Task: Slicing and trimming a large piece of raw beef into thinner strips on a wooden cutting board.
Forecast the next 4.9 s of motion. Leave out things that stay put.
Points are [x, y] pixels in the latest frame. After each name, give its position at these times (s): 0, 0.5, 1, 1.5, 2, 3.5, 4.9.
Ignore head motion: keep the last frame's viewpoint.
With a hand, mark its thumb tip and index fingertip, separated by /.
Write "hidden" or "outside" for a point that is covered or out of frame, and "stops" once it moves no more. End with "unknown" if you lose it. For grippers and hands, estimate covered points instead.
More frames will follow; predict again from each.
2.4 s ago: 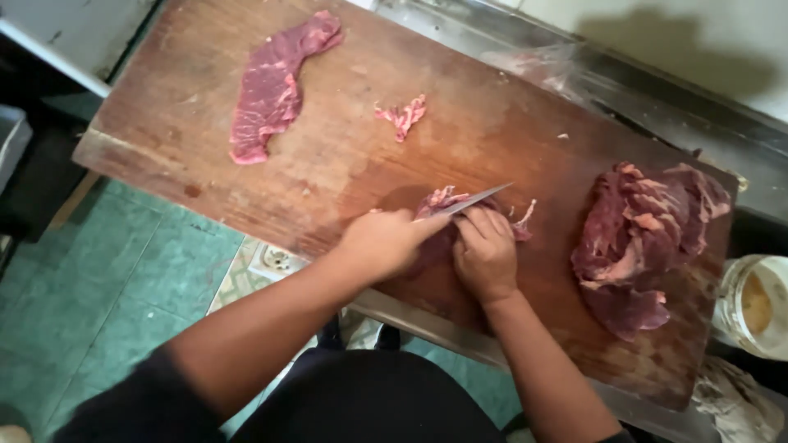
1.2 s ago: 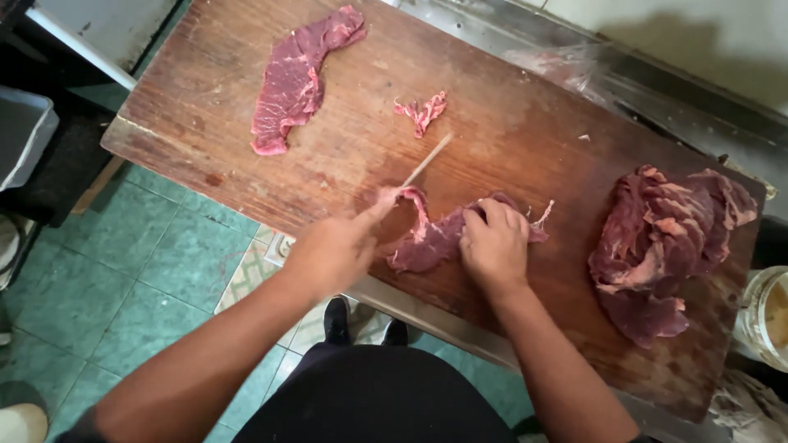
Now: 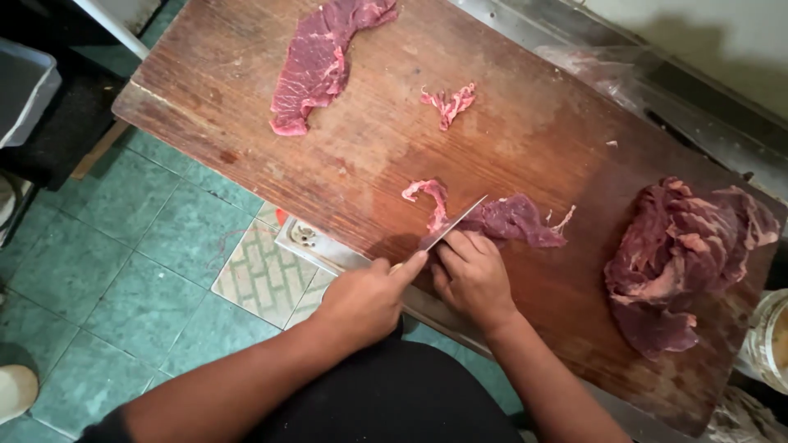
knife with cream handle: [431, 244] [390, 213] [433, 143] [413, 228] [362, 240] [342, 243] [378, 227]
long beef slice: [490, 221] [487, 222] [492, 224] [477, 230] [537, 239] [523, 208] [507, 212]
curved fatty beef trimming: [431, 197] [429, 176] [441, 124] [434, 131] stops
left hand: [394, 290]/[424, 251] [360, 257]/[386, 214] [392, 194]/[423, 155] [377, 276]/[400, 232] [334, 277]/[353, 236] [310, 285]/[327, 243] [349, 276]/[372, 230]
right hand: [430, 263]/[432, 243] [437, 267]/[436, 251] [560, 241]/[578, 208] [520, 241]/[531, 236] [620, 222]/[656, 225] [483, 222]/[495, 199] [419, 266]/[411, 246]

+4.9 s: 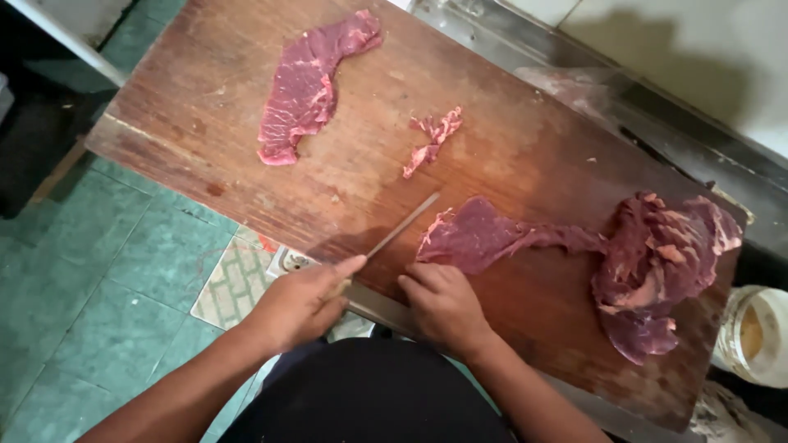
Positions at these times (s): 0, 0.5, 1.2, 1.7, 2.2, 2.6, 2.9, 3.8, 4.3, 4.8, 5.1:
knife with cream handle: [369, 255] [403, 248] [414, 247] [395, 264] [400, 244] [428, 238] [411, 203] [382, 213] [366, 210] [363, 211] [389, 217]
long beef slice: [495, 236] [502, 234] [507, 233] [499, 236] [501, 234] [505, 236] [504, 230] [492, 238] [477, 220] outside [315, 74]
thin strip of sinew: [433, 225] [433, 225] [433, 225] [433, 225] [433, 225] [433, 225] [414, 200] [403, 195] stops
left hand: [343, 306]/[364, 259] [367, 280]/[391, 247] [378, 292]/[407, 254] [364, 314]/[386, 268] [368, 286]/[393, 243] [393, 277]/[420, 244] [384, 251]/[407, 215] [363, 245]/[376, 205] [345, 240]/[360, 200] [339, 240]/[360, 204] [378, 224]/[382, 230]
right hand: [412, 291]/[403, 272] [436, 257]/[435, 242] [433, 253]/[431, 240] [420, 247]/[423, 243] [435, 254]/[432, 239] [436, 255]/[431, 239] [440, 263]/[434, 252] [556, 236]/[545, 228] [489, 194]/[483, 195] outside [219, 232]/[227, 224]

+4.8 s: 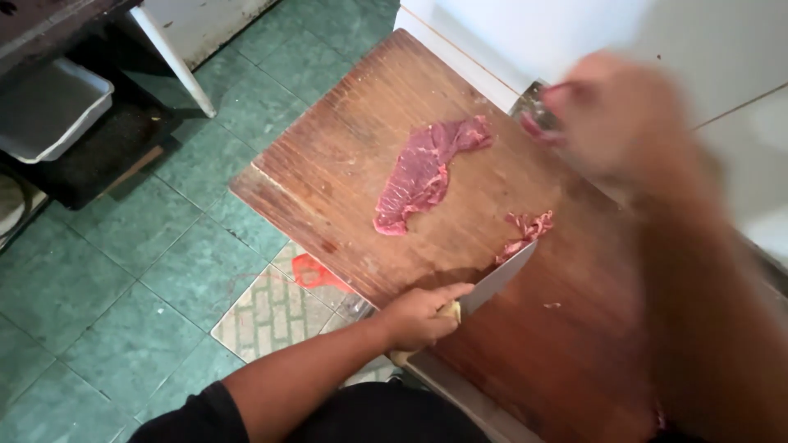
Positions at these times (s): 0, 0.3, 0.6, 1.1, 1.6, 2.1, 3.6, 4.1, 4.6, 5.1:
knife with cream handle: [473, 299] [474, 301] [489, 277] [461, 279] [457, 274] [452, 273] [453, 267] [457, 273] [450, 265] [459, 267]
long beef slice: [544, 113] [436, 156] stops
large pile of raw beef: [747, 420] [747, 420] [747, 420] [747, 420] outside [748, 441] outside [742, 439] [759, 439] outside
left hand: [448, 322]/[467, 290] [461, 304]/[465, 312] [430, 320]/[445, 296] [436, 308]/[455, 269] [439, 296]/[454, 259] [435, 296]/[450, 257] [436, 289]/[450, 254] [441, 293]/[456, 255] [434, 287]/[448, 251] [442, 290]/[458, 250]
right hand: [556, 104]/[556, 110] [349, 290]/[355, 282] [490, 304]/[495, 285] outside outside outside [753, 383]/[779, 371] outside [761, 371]/[779, 371] outside

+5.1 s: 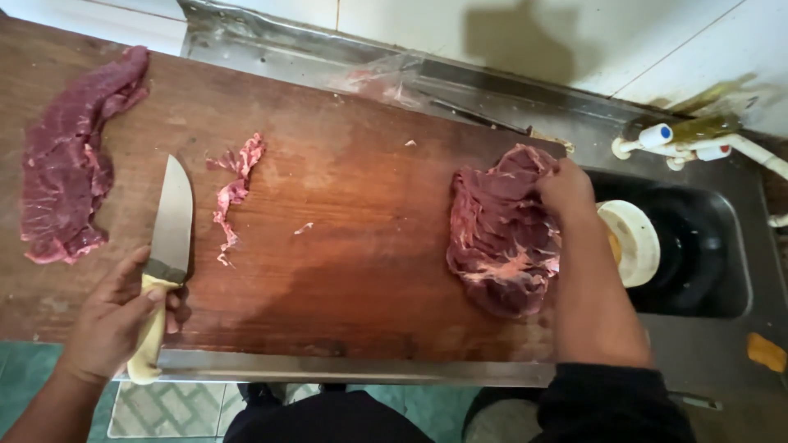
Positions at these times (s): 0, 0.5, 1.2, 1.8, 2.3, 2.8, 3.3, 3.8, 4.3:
knife with cream handle: [166, 263] [174, 269] [217, 297] [204, 300] [197, 300] [203, 296] [198, 298] [273, 249] [296, 235]
small beef slice: [542, 185] [513, 185] [380, 209] [354, 247] [348, 248] [381, 196] [330, 244] stops
left hand: [156, 301]/[152, 247] [167, 311]/[161, 257] [204, 341]/[213, 283] [200, 343]/[205, 286] [188, 338]/[191, 283] [186, 340]/[198, 281] [190, 341]/[195, 285] [249, 278]/[280, 254] [266, 260]/[299, 243]
right hand: [548, 184]/[546, 185] [545, 171]/[541, 159] [383, 220]/[379, 218] [359, 238]/[372, 210] [364, 224]/[373, 219] [413, 167]/[411, 163] [298, 291]/[294, 278] [334, 249]/[345, 229] [340, 251]/[348, 233]

